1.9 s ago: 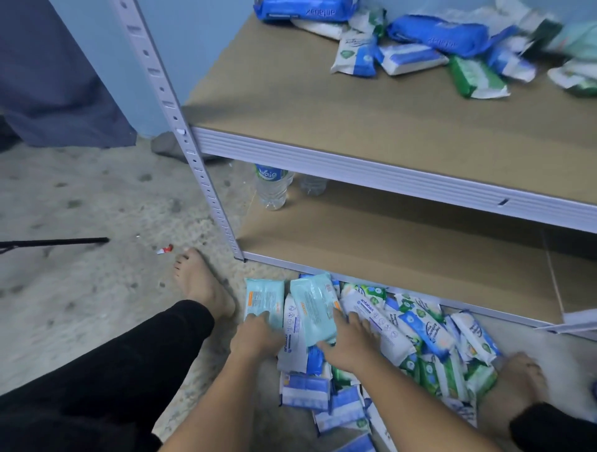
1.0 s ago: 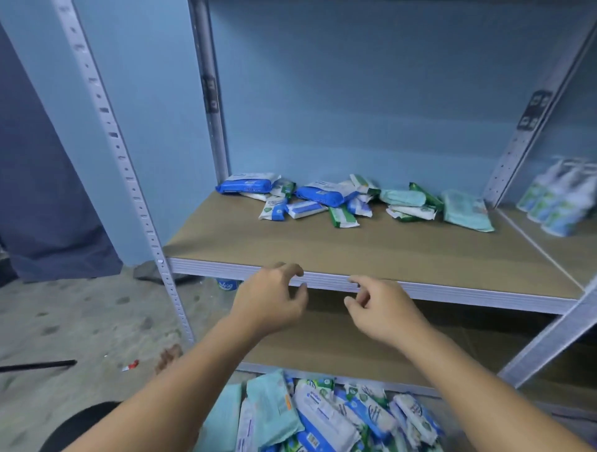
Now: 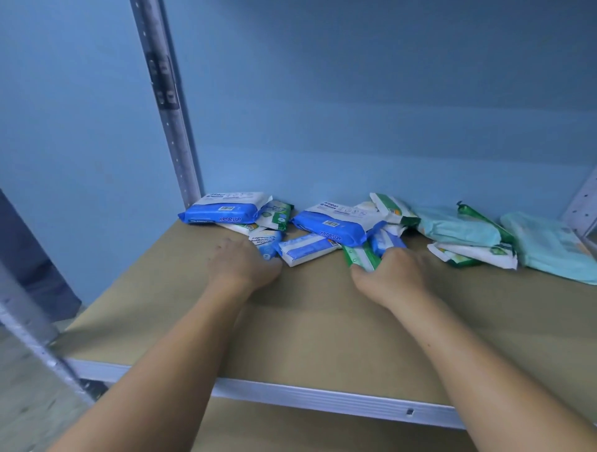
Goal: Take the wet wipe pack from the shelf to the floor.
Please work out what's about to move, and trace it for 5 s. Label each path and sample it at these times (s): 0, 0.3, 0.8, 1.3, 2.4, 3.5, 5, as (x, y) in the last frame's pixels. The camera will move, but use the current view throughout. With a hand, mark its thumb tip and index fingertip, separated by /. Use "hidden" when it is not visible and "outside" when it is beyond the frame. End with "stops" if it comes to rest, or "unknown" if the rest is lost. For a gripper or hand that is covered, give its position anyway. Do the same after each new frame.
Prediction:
small blue and white wipe pack: (265, 242) (266, 257) (288, 379) outside outside hidden hidden
small green and white wipe pack: (362, 258) (374, 280) (422, 442) outside outside hidden outside
small blue wipe pack with white stripe: (308, 248) (308, 248) (308, 248) (308, 248) (308, 248) (318, 252) outside
small blue wipe pack with white stripe: (387, 241) (387, 241) (387, 241) (387, 241) (387, 241) (393, 248) outside
left hand: (273, 255)/(244, 250) (274, 272)/(247, 264) outside/(256, 404) outside outside (333, 265)/(295, 254) outside
right hand: (354, 263)/(379, 272) (371, 295)/(397, 290) outside outside outside (388, 259)/(401, 238) outside

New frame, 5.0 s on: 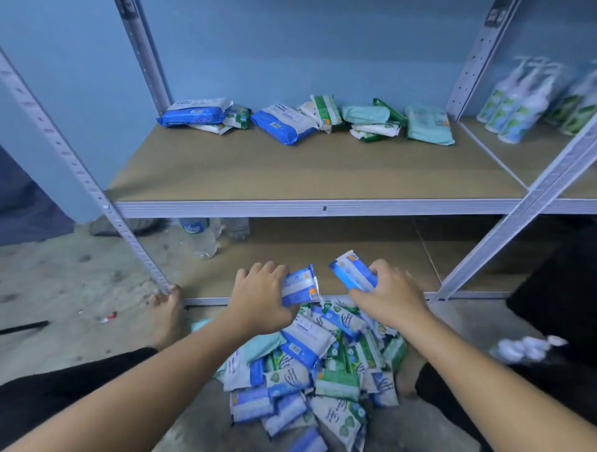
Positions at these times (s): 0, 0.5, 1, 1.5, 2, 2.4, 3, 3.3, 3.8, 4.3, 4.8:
small blue wipe pack with white stripe: (298, 286) (283, 355) (289, 345) (292, 344) (290, 343) (294, 344) (304, 334) hidden hidden hidden hidden
small blue wipe pack with white stripe: (354, 273) (345, 363) (348, 348) (345, 345) (345, 346) (346, 346) (362, 338) hidden hidden hidden hidden
teal wipe pack: (366, 114) (366, 114) (366, 114) (366, 114) (366, 114) (366, 114) (366, 114) (366, 114) (369, 113) (373, 112) (376, 105)
teal wipe pack: (429, 124) (429, 124) (429, 124) (429, 124) (429, 124) (429, 124) (429, 124) (429, 124) (424, 117) (433, 132) (448, 154)
left hand: (299, 302)/(286, 278) (288, 368)/(270, 354) (296, 355)/(277, 340) (298, 356)/(280, 339) (290, 354)/(275, 336) (298, 342)/(292, 333) (336, 211)/(337, 203) (346, 159)/(346, 150) (393, 95)/(370, 94) (386, 122)/(348, 98) (386, 132)/(352, 98)
right hand: (355, 292)/(369, 281) (352, 388)/(360, 374) (349, 368)/(362, 358) (347, 362)/(360, 348) (349, 363)/(357, 341) (352, 348)/(359, 336) (403, 208)/(404, 199) (424, 158)/(426, 152) (417, 115)/(420, 122) (409, 137)/(446, 128) (428, 163)/(460, 154)

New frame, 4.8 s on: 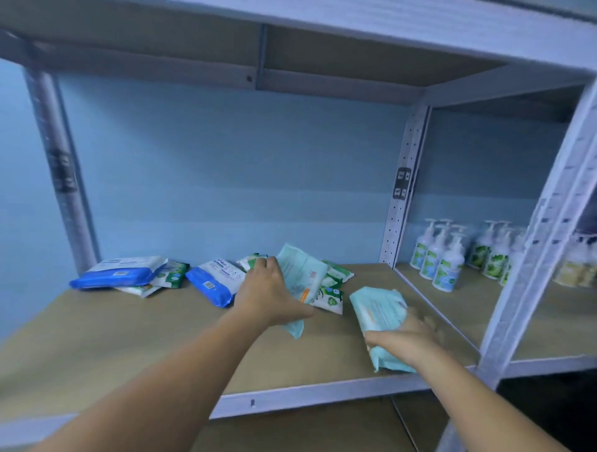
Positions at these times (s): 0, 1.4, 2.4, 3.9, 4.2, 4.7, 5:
teal wipe pack: (298, 281) outside outside stops
teal wipe pack: (384, 323) outside outside stops
large blue and white wipe pack: (118, 272) (118, 272) (118, 272) (136, 269) (119, 286) (101, 322) (106, 354)
large blue and white wipe pack: (217, 281) (217, 281) (217, 281) (206, 277) (205, 280) (200, 332) (191, 366)
left hand: (314, 308)/(279, 269) outside outside (113, 285)/(133, 258) (129, 296)/(108, 281) (122, 325)/(81, 321) (113, 378)/(81, 361)
right hand: (365, 338)/(398, 318) outside outside (201, 286)/(231, 265) (198, 286)/(226, 269) (197, 341)/(225, 320) (182, 381)/(232, 359)

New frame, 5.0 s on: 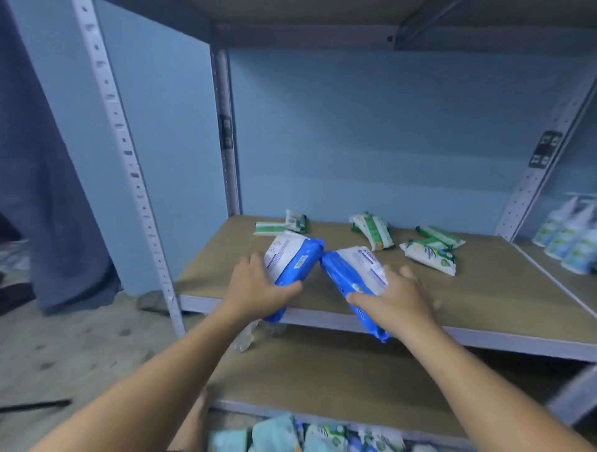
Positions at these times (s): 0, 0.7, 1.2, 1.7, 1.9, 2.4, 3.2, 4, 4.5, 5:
large blue and white wipe pack: (290, 267) outside outside outside outside outside stops
large blue and white wipe pack: (359, 284) outside outside outside outside outside stops
bunch of white and green wipe packs: (429, 255) (429, 255) (429, 255) (429, 255) (429, 255) (429, 255) (424, 253) (431, 248) (438, 245) (434, 244)
left hand: (298, 284)/(269, 271) outside outside outside outside (347, 391)/(341, 360) (382, 265)/(381, 244) (374, 249)/(361, 238) (375, 245)/(368, 226) (376, 241)/(371, 219)
right hand: (347, 295)/(376, 289) outside outside outside outside (385, 382)/(389, 354) (427, 267)/(430, 246) (424, 247)/(439, 246) (432, 246)/(449, 240) (427, 247)/(442, 237)

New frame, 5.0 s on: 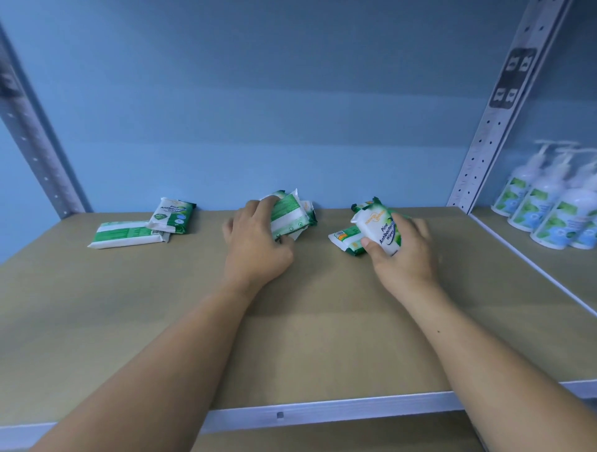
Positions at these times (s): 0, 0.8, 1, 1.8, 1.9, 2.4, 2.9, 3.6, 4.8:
bunch of green striped wipe packs: (289, 214) (290, 226) (288, 259) outside outside outside outside outside outside
bunch of white and green wipe packs: (374, 230) (357, 245) (361, 271) outside outside outside outside hidden hidden
left hand: (286, 237)/(277, 201) (276, 238)/(279, 217) (276, 275)/(270, 253) outside outside outside outside outside (326, 319)/(329, 289)
right hand: (364, 237)/(384, 219) (373, 262)/(380, 252) (358, 288)/(382, 281) outside outside outside outside outside (403, 308)/(402, 286)

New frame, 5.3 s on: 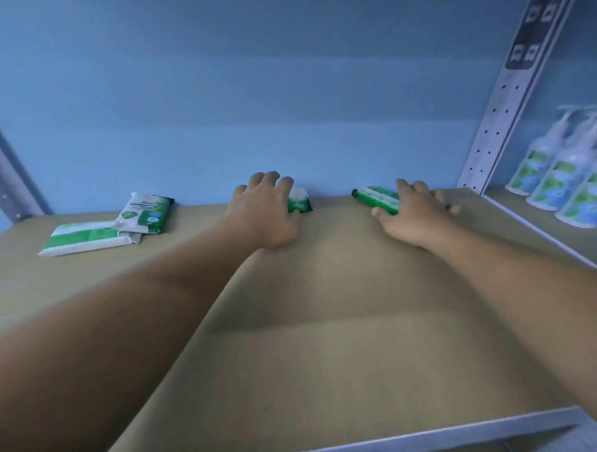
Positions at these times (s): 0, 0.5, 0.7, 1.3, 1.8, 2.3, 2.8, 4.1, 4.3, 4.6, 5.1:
small green and white wipe pack: (295, 200) (299, 212) (305, 241) outside outside outside outside hidden hidden hidden hidden
small green and white wipe pack: (379, 199) (375, 222) (388, 250) hidden outside outside outside hidden hidden hidden hidden
flat white wipe pack with green stripes: (89, 238) (89, 238) (89, 238) (89, 238) (89, 238) (89, 238) (89, 238) (89, 238) (89, 238) (109, 240) (90, 250)
small green and white wipe pack: (144, 213) (144, 213) (144, 213) (144, 213) (144, 213) (144, 213) (144, 213) (144, 213) (146, 214) (151, 218) (176, 230)
left hand: (292, 210)/(288, 183) (296, 223)/(281, 207) (307, 258)/(287, 228) outside outside outside outside (49, 264)/(55, 229) (83, 247)/(85, 219) (98, 247)/(95, 230) (83, 258)/(71, 252)
right hand: (375, 208)/(398, 186) (382, 233)/(394, 231) (396, 263)/(417, 258) unknown

